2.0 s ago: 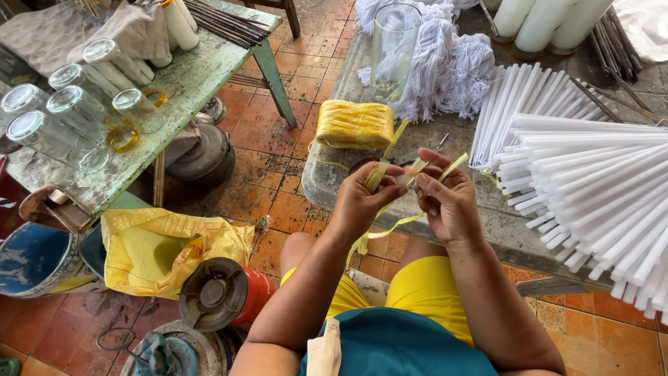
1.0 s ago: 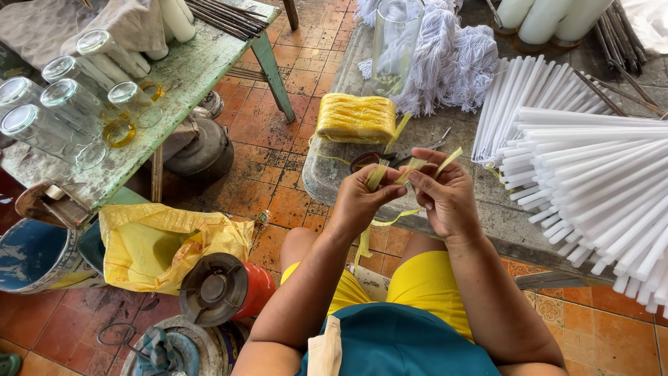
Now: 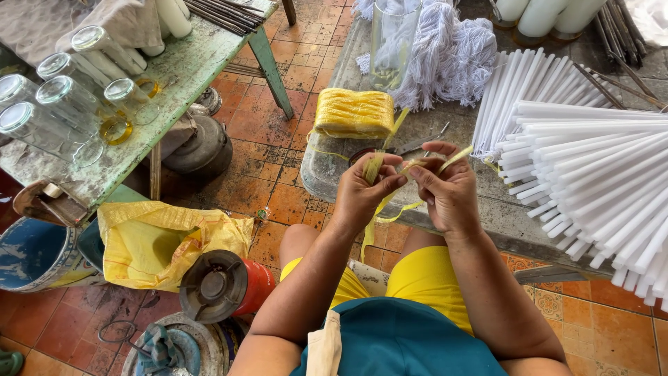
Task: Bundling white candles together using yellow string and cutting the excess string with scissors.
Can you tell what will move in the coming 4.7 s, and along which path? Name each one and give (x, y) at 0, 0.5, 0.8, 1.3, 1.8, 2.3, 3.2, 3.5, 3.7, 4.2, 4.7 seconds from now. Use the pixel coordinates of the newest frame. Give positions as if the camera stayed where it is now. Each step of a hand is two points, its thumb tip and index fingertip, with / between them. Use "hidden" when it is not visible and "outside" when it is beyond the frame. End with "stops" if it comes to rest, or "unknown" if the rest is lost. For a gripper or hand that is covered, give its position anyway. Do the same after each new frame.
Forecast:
bunch of yellow string strips: (390, 178) (393, 177) (385, 184) (205, 193) (398, 179) (405, 177) (392, 175) (372, 188) (378, 184) (379, 176) (372, 189)
left hand: (411, 178)/(401, 160) (413, 181)/(402, 165) (397, 170)/(396, 162) (190, 181)/(193, 180) (422, 167)/(418, 142) (426, 160)/(421, 151) (414, 159)/(413, 148) (393, 148)/(383, 134) (404, 157)/(398, 154) (405, 158)/(396, 161) (399, 159)/(389, 135)
right hand: (412, 169)/(424, 152) (409, 175)/(416, 160) (419, 169)/(423, 158) (666, 138)/outside (432, 149)/(436, 147) (421, 158)/(428, 151) (425, 169)/(420, 137) (415, 173)/(426, 138) (405, 179)/(415, 145) (398, 173)/(404, 152) (410, 162)/(418, 152)

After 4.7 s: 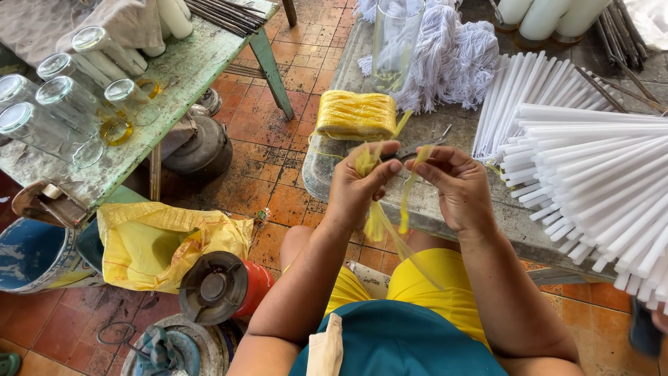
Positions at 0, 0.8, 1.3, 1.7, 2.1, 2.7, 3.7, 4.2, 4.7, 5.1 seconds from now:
bunch of yellow string strips: (374, 193) (376, 193) (376, 194) (382, 202) (203, 209) (373, 177) (404, 197) (395, 184) (457, 23) outside
left hand: (401, 164)/(391, 139) (406, 170)/(395, 168) (406, 182)/(395, 158) (384, 163)/(386, 160) (170, 179)/(168, 185) (401, 188)/(386, 163) (403, 215)/(395, 150) (385, 195)/(405, 197) (354, 47)/(362, 48) outside
right hand: (412, 167)/(420, 156) (398, 178)/(409, 171) (406, 173)/(419, 151) (415, 170)/(420, 163) (629, 136)/(627, 128) (399, 188)/(398, 167) (380, 202)/(375, 186) (501, 129)/(496, 143) outside outside

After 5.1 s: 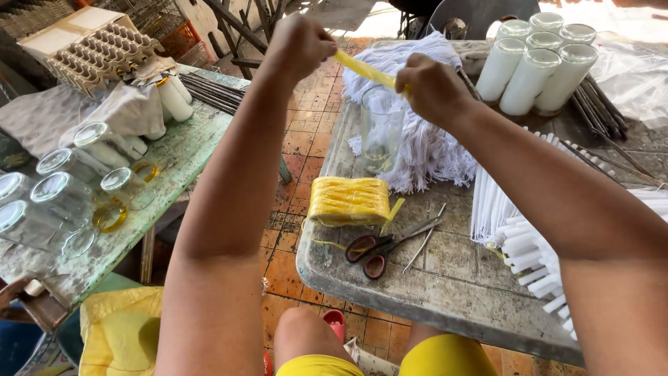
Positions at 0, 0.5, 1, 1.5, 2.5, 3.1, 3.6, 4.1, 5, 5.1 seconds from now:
bunch of yellow string strips: (367, 71) (384, 118) (376, 138) stops
single yellow string strip: hidden hidden hidden hidden (256, 67) (387, 309) (430, 320) (344, 277) (401, 276) (396, 276)
long metal needle: (425, 239) (425, 239) (425, 239) (425, 239) (425, 239) (425, 239) (425, 239) (435, 233) (439, 275) (441, 275)
left hand: (337, 49)/(334, 51) (383, 106)/(380, 93) (405, 78)/(381, 92) (378, 99)/(369, 98) (152, 38)/(151, 41) (412, 330)/(404, 308) (431, 323)/(436, 316) (400, 241)/(396, 241) (411, 279)/(407, 269) (412, 281)/(408, 265)
right hand: (407, 93)/(400, 93) (413, 91)/(408, 88) (437, 173)/(439, 156) (384, 162)/(385, 122) (361, 148)/(361, 126) (393, 320)/(397, 303) (437, 313)/(444, 302) (426, 265)/(423, 265) (409, 279)/(411, 274) (412, 272)/(417, 273)

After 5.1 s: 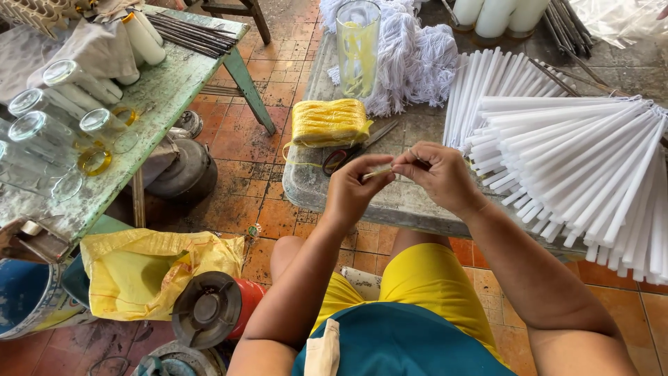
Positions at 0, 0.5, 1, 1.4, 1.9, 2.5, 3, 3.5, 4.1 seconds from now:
single yellow string strip: (378, 172) (398, 159) (399, 170) (366, 177) (374, 197) (376, 202) (372, 195) (400, 170) (400, 170)
long metal needle: (417, 164) (418, 181) (429, 170) (423, 181) (408, 167) (407, 181) (397, 162) (424, 122) (424, 122)
left hand: (393, 174)/(389, 162) (400, 161)/(395, 152) (407, 170)/(403, 167) (393, 160)/(393, 154) (399, 150)/(398, 149) (397, 154)/(394, 147) (374, 130)/(374, 126) (363, 159)/(366, 153) (375, 170)/(374, 163)
right hand: (392, 166)/(397, 166) (416, 167)/(406, 158) (407, 168)/(406, 164) (420, 162)/(404, 151) (407, 168)/(396, 163) (398, 168)/(389, 156) (397, 170)/(388, 161) (391, 159)/(385, 161) (394, 155)/(403, 125)

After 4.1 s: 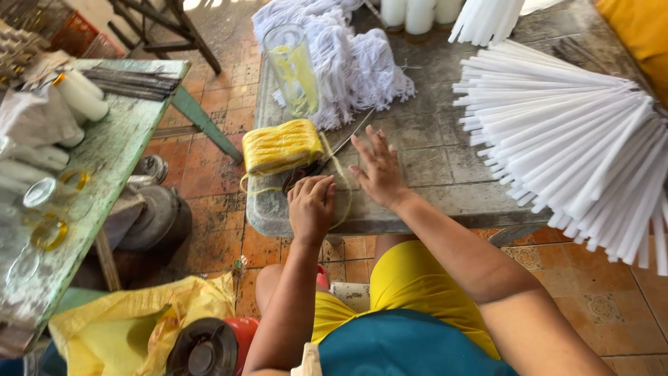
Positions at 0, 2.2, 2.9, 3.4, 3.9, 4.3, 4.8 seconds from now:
long metal needle: (351, 136) (351, 136) (351, 136) (351, 136) (351, 136) (351, 136) (362, 126)
thin wooden stick: hidden (535, 20) (544, 24) (521, 58) (587, 71) (549, 70) (541, 65)
bunch of thin white candles: hidden (447, 114) (468, 114) (468, 127) (454, 138) (431, 139) (449, 134)
left hand: (334, 186)/(332, 179) (364, 20)/(348, 22) unknown
right hand: (350, 167)/(352, 137) (623, 32)/(617, 3) (631, 36)/(623, 10) (603, 66)/(598, 45) (499, 77)/(494, 64) (566, 74)/(574, 64) (625, 70)/(637, 71)

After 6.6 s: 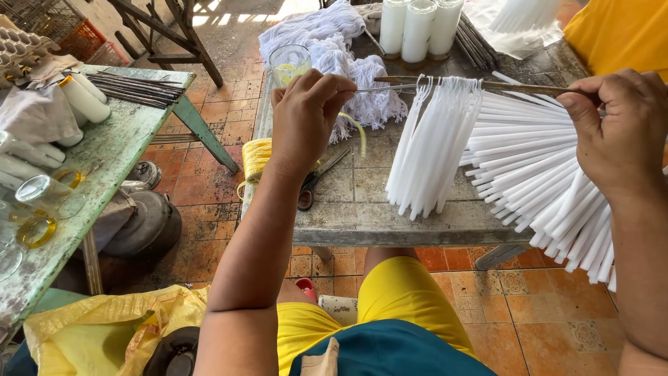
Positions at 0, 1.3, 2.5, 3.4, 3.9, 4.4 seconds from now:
single yellow string strip: (356, 125) (369, 144) (322, 115) (347, 150) (387, 170) (373, 155)
long metal needle: (376, 89) (397, 86) (369, 78) (391, 77) (434, 76) (397, 56)
thin wooden stick: (517, 88) (511, 87) (508, 76) (508, 79) (506, 81) (654, 117)
bunch of thin white candles: (433, 146) (423, 147) (424, 141) (418, 143) (408, 144) (381, 137)
left hand: (350, 94)/(351, 90) (354, 86)/(363, 81) (327, 83)/(329, 80) (345, 82)/(347, 78) (374, 86)/(334, 22) (345, 71)/(330, 29)
right hand: (560, 91)/(575, 90) (540, 87)/(555, 91) (546, 79)/(556, 84) (534, 79)/(546, 82) (505, 81)/(510, 79) outside/(658, 72)

